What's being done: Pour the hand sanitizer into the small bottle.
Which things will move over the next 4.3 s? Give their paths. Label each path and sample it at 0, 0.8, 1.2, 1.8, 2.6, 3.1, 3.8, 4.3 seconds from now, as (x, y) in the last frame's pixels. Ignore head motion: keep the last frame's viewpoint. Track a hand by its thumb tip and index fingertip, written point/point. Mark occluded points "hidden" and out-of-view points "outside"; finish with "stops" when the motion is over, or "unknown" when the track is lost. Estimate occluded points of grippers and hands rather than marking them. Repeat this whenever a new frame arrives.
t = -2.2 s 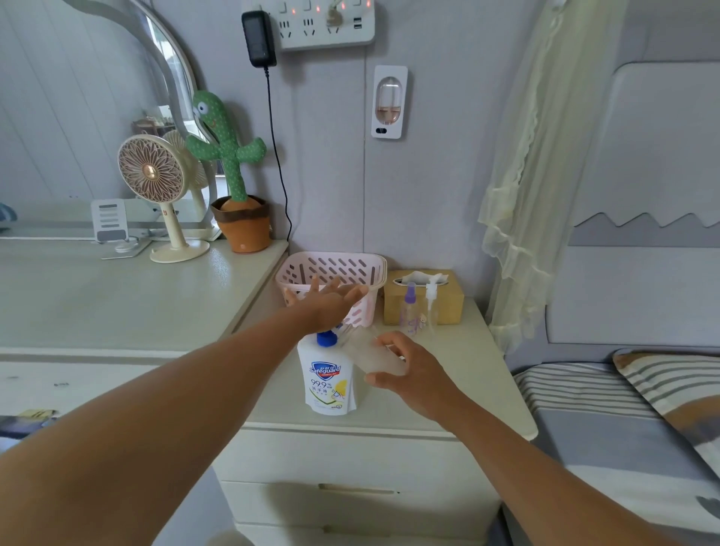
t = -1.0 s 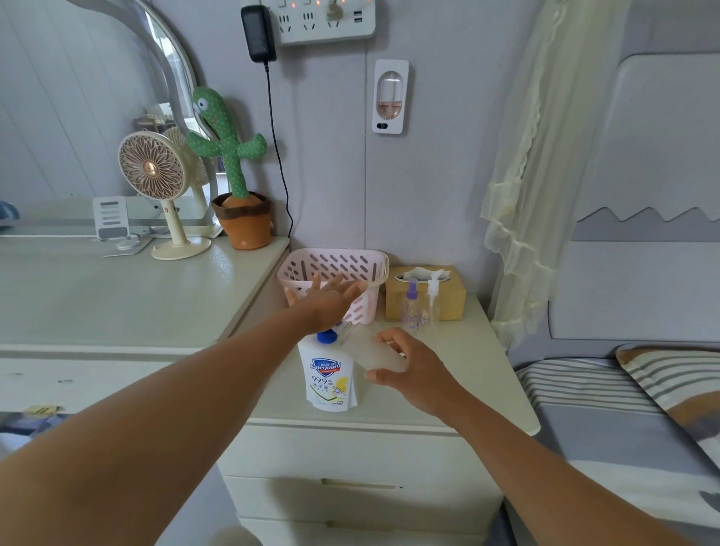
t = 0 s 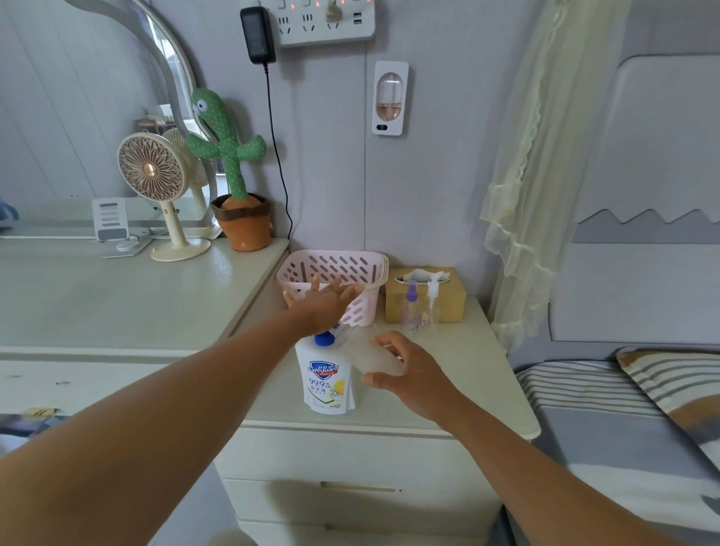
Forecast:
left hand: (359, 288)/(353, 282) (362, 289)/(357, 284) (363, 292)/(357, 290) (359, 293)/(356, 291) (360, 293)/(356, 292) (361, 294)/(357, 292) (360, 296)/(353, 296) (359, 290)/(354, 302)

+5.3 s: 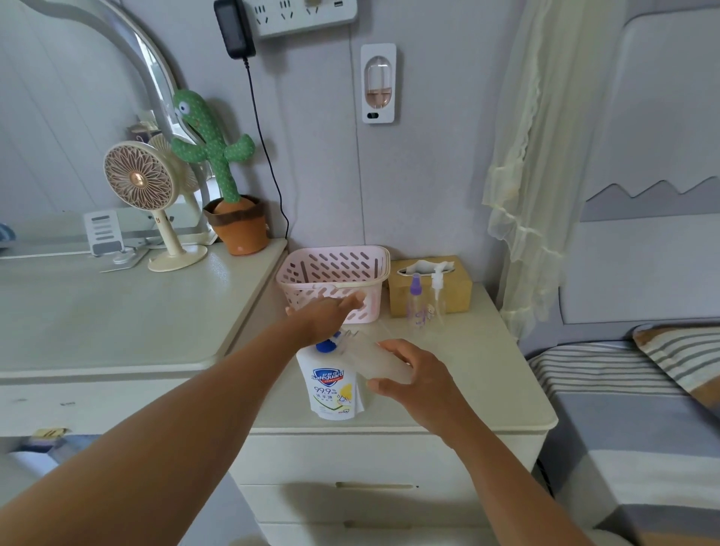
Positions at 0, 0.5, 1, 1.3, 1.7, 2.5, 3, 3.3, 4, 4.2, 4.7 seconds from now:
left hand: (361, 292)/(362, 304) (364, 292)/(364, 305) (367, 287)/(359, 301) (367, 285)/(361, 304) (367, 288)/(359, 308) (357, 289)/(352, 297) (357, 286)/(350, 299) (351, 297)/(353, 308) (357, 288)/(353, 306) (358, 291)/(355, 309) (358, 294)/(351, 289)

